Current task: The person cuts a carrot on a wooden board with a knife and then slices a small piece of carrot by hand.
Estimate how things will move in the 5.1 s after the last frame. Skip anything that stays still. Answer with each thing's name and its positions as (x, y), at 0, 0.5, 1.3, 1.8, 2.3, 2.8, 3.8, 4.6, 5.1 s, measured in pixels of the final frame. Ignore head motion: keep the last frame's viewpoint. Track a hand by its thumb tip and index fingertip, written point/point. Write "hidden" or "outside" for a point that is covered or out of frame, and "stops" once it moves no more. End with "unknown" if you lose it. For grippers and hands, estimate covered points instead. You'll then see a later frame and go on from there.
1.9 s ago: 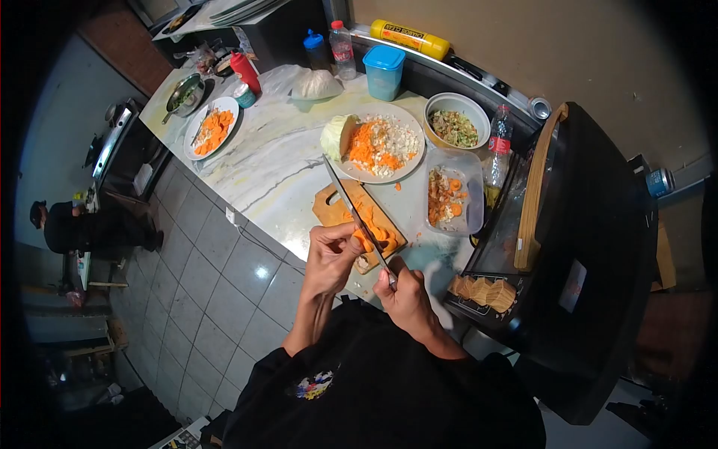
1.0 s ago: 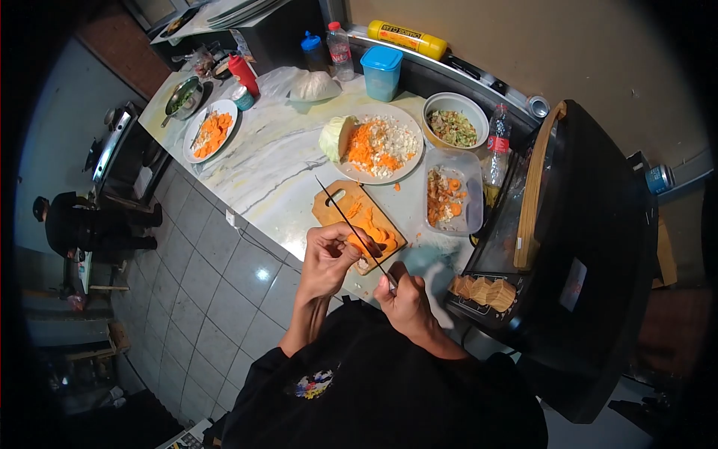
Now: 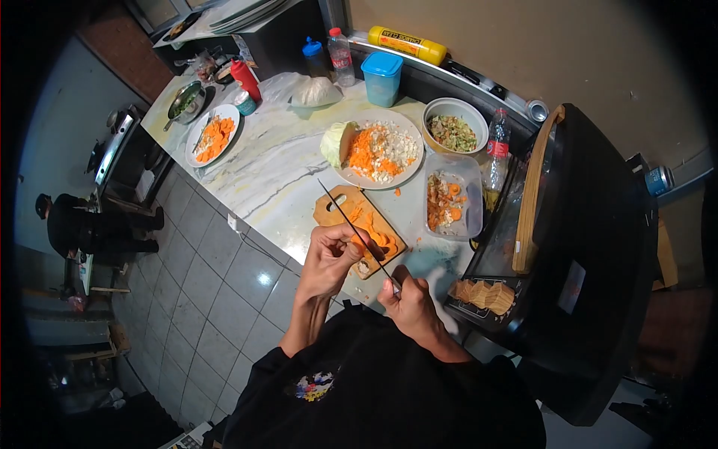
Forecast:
small carrot piece: (358, 241) (363, 240) (359, 240) (362, 242) (356, 242) (361, 231) (348, 231) (359, 243) (359, 246)
left hand: (360, 246)/(366, 245) (352, 238)/(370, 216) (362, 249)/(361, 243) (353, 243)/(365, 243) (362, 247)/(365, 242) (351, 231)/(369, 215) (358, 238)/(361, 228) (358, 244)/(360, 237) (356, 247)/(358, 246)

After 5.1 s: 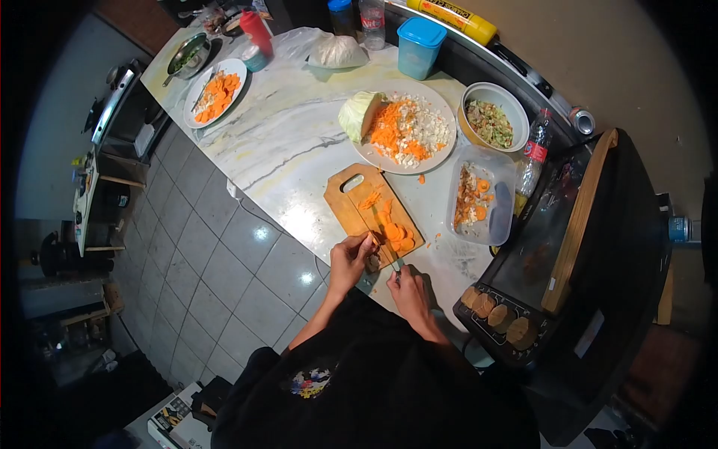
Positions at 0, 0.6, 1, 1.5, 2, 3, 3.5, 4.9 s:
large kitchen knife: (375, 233) (383, 234) (382, 237) (383, 237) (388, 250) (390, 247) (391, 244) (385, 244)
left hand: (370, 239)/(371, 236) (372, 238)/(372, 236) (370, 238)/(372, 234) (349, 223)/(350, 222) (401, 217)/(413, 197) (406, 208)/(426, 181) (404, 203)/(421, 175) (397, 195)/(404, 162)

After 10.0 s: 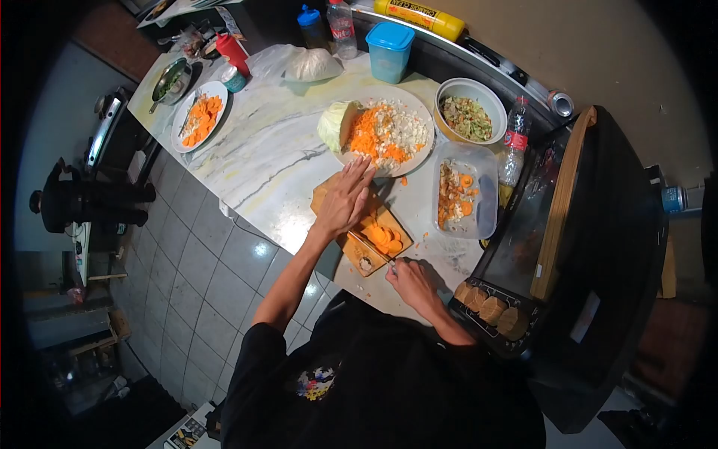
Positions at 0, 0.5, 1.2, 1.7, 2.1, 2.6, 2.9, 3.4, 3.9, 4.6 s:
large kitchen knife: (367, 244) (367, 241) (364, 240) (362, 236) (364, 237) (362, 238) (364, 238) (374, 236) (391, 243) (369, 198)
small carrot piece: (356, 239) (356, 239) (356, 239) (353, 243) (351, 244) (343, 239) (341, 242) (328, 244) (363, 240) (340, 230)
left hand: (366, 193)/(375, 170) (366, 189)/(376, 169) (332, 184)/(338, 177) (351, 247)/(351, 237) (352, 248)/(357, 240) (347, 239)/(343, 232) (342, 240)/(343, 236) (338, 241)/(338, 236) (367, 242)/(363, 223) (339, 220)/(350, 211)
right hand: (390, 272)/(399, 269) (389, 270)/(399, 271) (389, 271)/(398, 273) (387, 271)/(396, 274) (386, 272)/(395, 274) (383, 274)/(393, 278) (381, 275)/(391, 280) (385, 273)/(394, 279) (399, 285)/(407, 292) (364, 261)/(365, 280)

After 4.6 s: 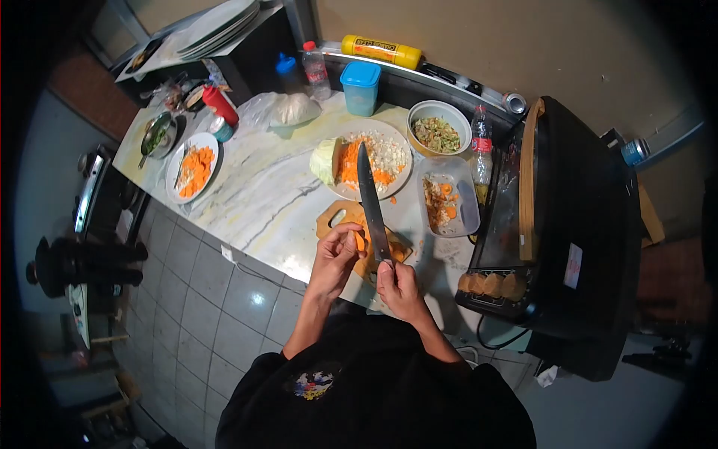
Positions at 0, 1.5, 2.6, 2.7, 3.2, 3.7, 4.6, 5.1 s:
large kitchen knife: (374, 213) (388, 213) (389, 231) (389, 231) (385, 228) (385, 238) (392, 231) (382, 234)
small carrot piece: (359, 240) (385, 255) (394, 266) (395, 266) (393, 265) (393, 267) (401, 272) (391, 264)
left hand: (354, 235)/(361, 226) (380, 251)/(387, 244) (395, 268)/(396, 261) stops
right hand: (380, 265)/(383, 282) (391, 274)/(392, 278) (404, 288)/(411, 291) (405, 288)/(411, 291) (399, 287)/(406, 286) (401, 289)/(409, 291) (403, 286)/(407, 286) (399, 286)/(403, 279)

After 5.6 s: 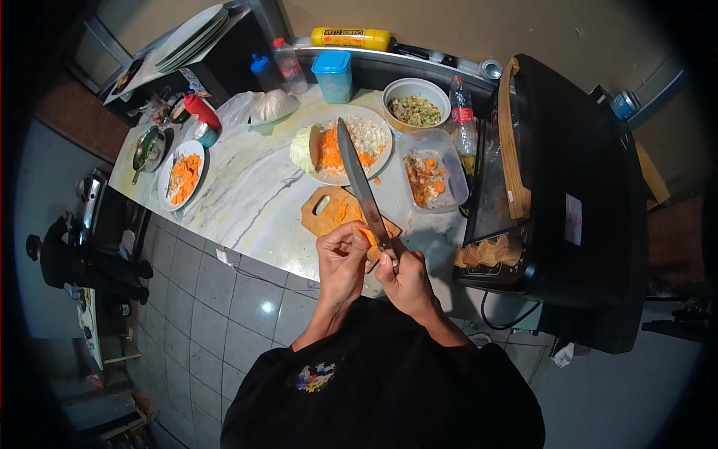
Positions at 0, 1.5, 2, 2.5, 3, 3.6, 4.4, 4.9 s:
large kitchen knife: (366, 196) (363, 197) (375, 190) (367, 192) (385, 185) (386, 189) (387, 173) (391, 181)
left hand: (361, 235)/(368, 226) (366, 231)/(367, 222) (360, 225)/(366, 211) (365, 224)/(368, 219) (367, 224)/(371, 210) (365, 226)/(372, 220) (373, 223)/(374, 216) (366, 224)/(369, 215)

